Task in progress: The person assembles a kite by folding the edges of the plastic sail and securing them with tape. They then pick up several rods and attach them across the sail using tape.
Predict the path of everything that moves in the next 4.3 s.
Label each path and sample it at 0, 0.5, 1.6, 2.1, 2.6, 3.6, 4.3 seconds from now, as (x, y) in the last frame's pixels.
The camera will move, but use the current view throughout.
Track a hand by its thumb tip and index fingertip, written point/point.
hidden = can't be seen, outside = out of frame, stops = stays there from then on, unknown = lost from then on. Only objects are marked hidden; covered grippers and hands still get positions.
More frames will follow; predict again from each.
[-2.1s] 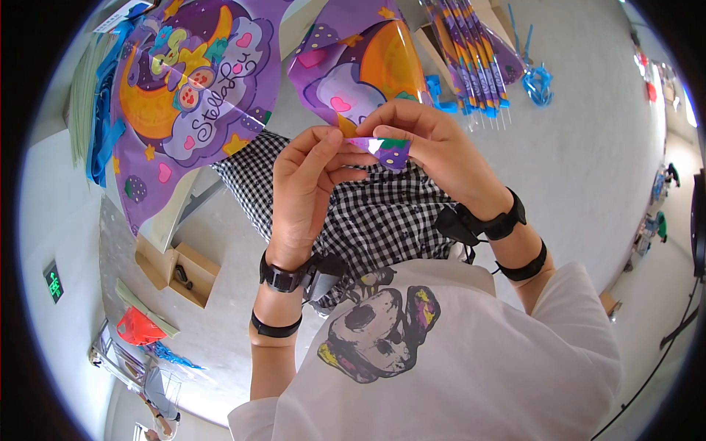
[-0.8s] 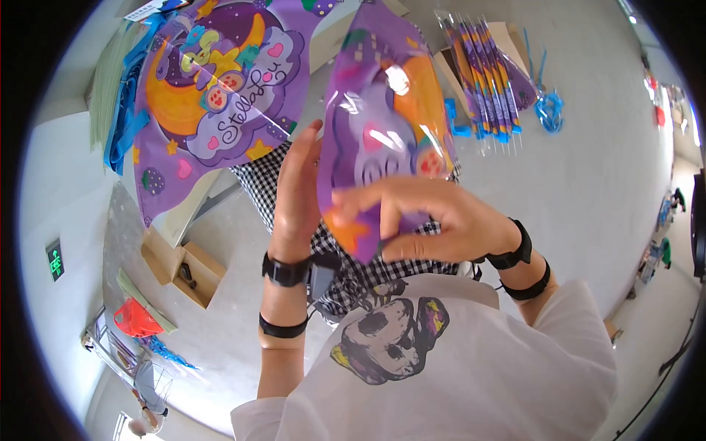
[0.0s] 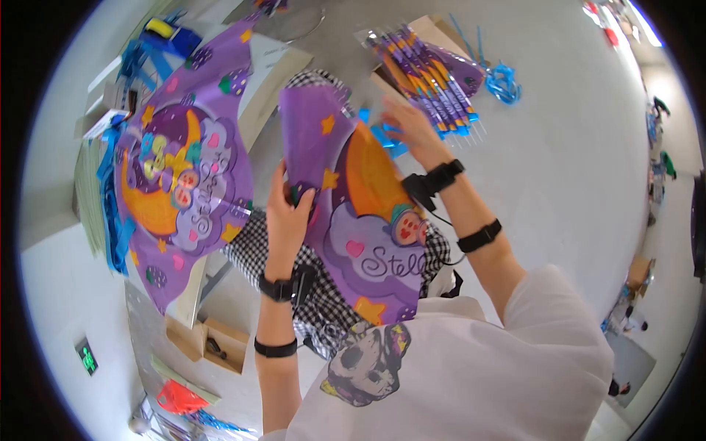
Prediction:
purple cartoon kite sail: (355, 198) (363, 186) (359, 174) (387, 129) (363, 174) (315, 166) (155, 211)
left hand: (308, 194)/(286, 162) (301, 191)/(282, 156) (313, 160)/(327, 137) (340, 182)/(336, 142) (328, 172)/(319, 143) (182, 182)/(188, 174) (128, 345)/(128, 341)
right hand: (386, 100)/(383, 113) (357, 96)/(351, 95) (354, 143)/(345, 130) (338, 155)/(354, 161) (351, 155)/(349, 158) (427, 99)/(414, 90) outside

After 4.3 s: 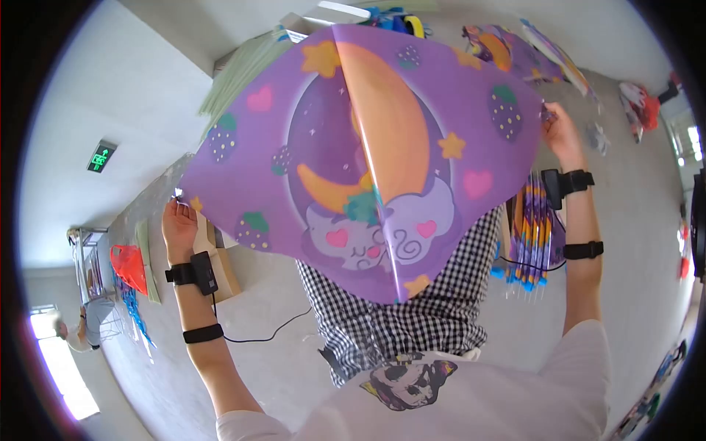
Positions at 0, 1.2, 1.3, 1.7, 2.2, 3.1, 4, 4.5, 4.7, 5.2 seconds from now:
purple cartoon kite sail: (366, 165) (330, 140) (329, 140) (328, 147) (317, 127) (325, 145) (327, 153) (337, 141) (344, 138) (343, 141)
left hand: (173, 199)/(177, 197) (194, 208)/(199, 207) (194, 210)/(199, 211) (197, 218)/(198, 219) (273, 120)/(274, 104) (317, 98)/(303, 82) (325, 107)/(309, 86) (326, 127)/(316, 104) (325, 127)/(318, 104) (335, 124)/(330, 100)
right hand: (547, 103)/(544, 104) (490, 102)/(493, 106) (488, 103)/(491, 107) (479, 102)/(484, 106) (359, 87)/(357, 71) (338, 111)/(339, 87) (361, 238)/(339, 211) (389, 164)/(395, 136) (396, 154)/(402, 127) (360, 189)/(343, 156)

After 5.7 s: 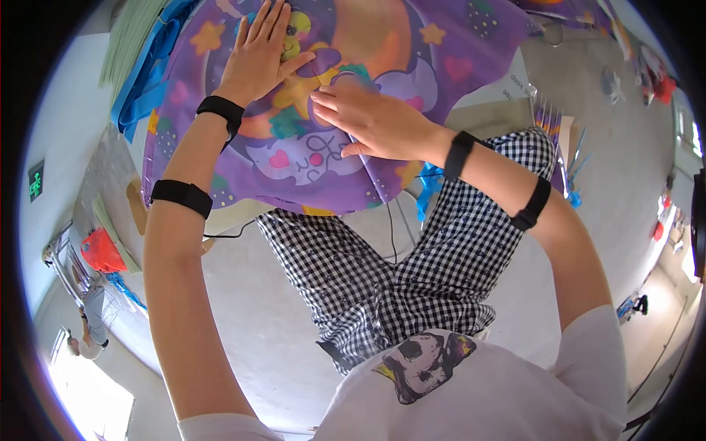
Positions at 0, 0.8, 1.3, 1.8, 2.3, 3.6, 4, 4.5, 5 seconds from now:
left hand: (308, 54)/(288, 6) outside outside (319, 70)/(302, 21) (330, 90)/(298, 20) (121, 61)/(127, 58) (138, 52)/(136, 54) (131, 57)/(130, 54) unknown
right hand: (347, 155)/(319, 109) (380, 202)/(346, 163) (389, 207)/(354, 177) (392, 215)/(355, 179) (368, 178)/(349, 140) (433, 180)/(434, 160) (417, 174)/(414, 156) (422, 182)/(420, 161) (448, 176)/(445, 132)

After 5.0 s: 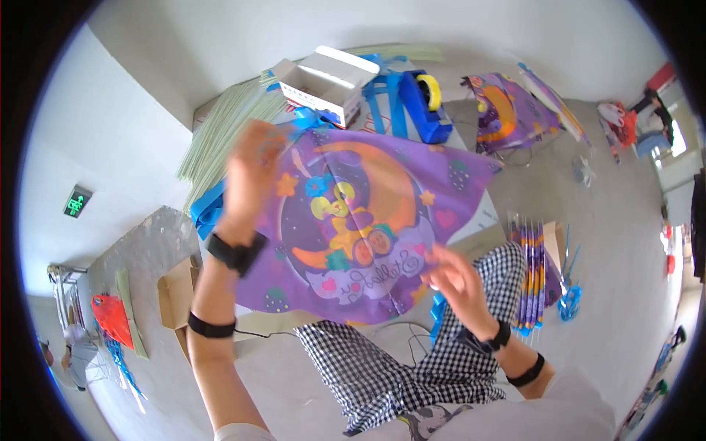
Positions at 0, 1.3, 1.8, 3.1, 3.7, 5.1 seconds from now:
thin white kite rod: (342, 204) (536, 228) (533, 233) (425, 343) (449, 346) (355, 210)
left hand: (276, 149)/(287, 132) (319, 104)/(314, 104) (315, 92)/(310, 92) (345, 337)/(352, 320) (338, 314)/(332, 313) (329, 199)/(324, 183)
right hand: (437, 273)/(433, 252) (530, 242)/(521, 235) (531, 241)/(523, 234) (494, 353)/(490, 349) (511, 359)/(510, 356) (369, 232)/(371, 231)

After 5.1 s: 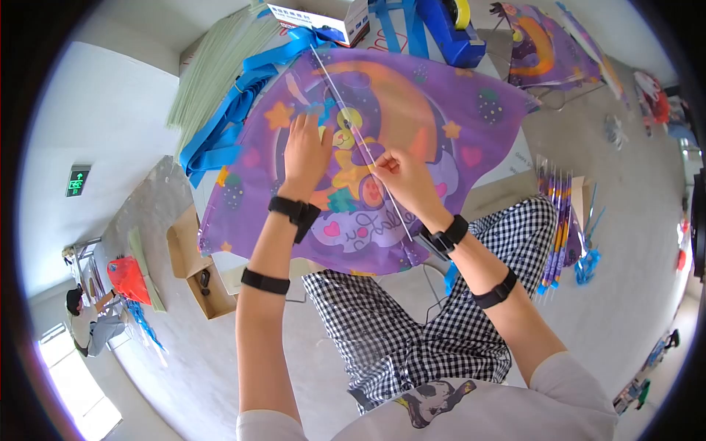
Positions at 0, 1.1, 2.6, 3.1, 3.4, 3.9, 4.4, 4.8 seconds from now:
thin white kite rod: (361, 143) (362, 154) (358, 150) (361, 155) (361, 159) stops
left hand: (328, 130)/(321, 111) (351, 125)/(346, 136) (336, 106)/(325, 83) (336, 104)/(327, 83) (336, 103)/(327, 83) (336, 107)/(325, 84) (339, 108)/(323, 83) (350, 119)/(334, 87)

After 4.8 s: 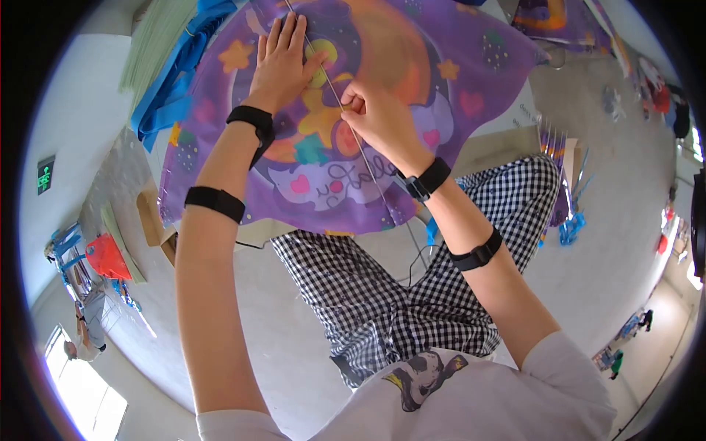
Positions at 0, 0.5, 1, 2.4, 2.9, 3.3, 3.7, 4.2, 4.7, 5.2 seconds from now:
strip of clear tape: hidden hidden hidden hidden hidden outside (559, 64) (576, 132) (545, 129) (535, 129)
left hand: (322, 51)/(303, 16) (323, 58)/(298, 19) (327, 58)/(304, 17) (312, 89)/(329, 68) (366, 179)/(374, 154) (390, 135)/(390, 125) (401, 78)/(393, 79) (495, 10)/(486, 19) outside outside
right hand: (346, 114)/(351, 107) (380, 183)/(349, 148) (416, 223)/(386, 208) outside outside outside (570, 110)/(556, 115) (575, 255)/(571, 263) (552, 272)/(550, 281) (539, 267)/(537, 270)

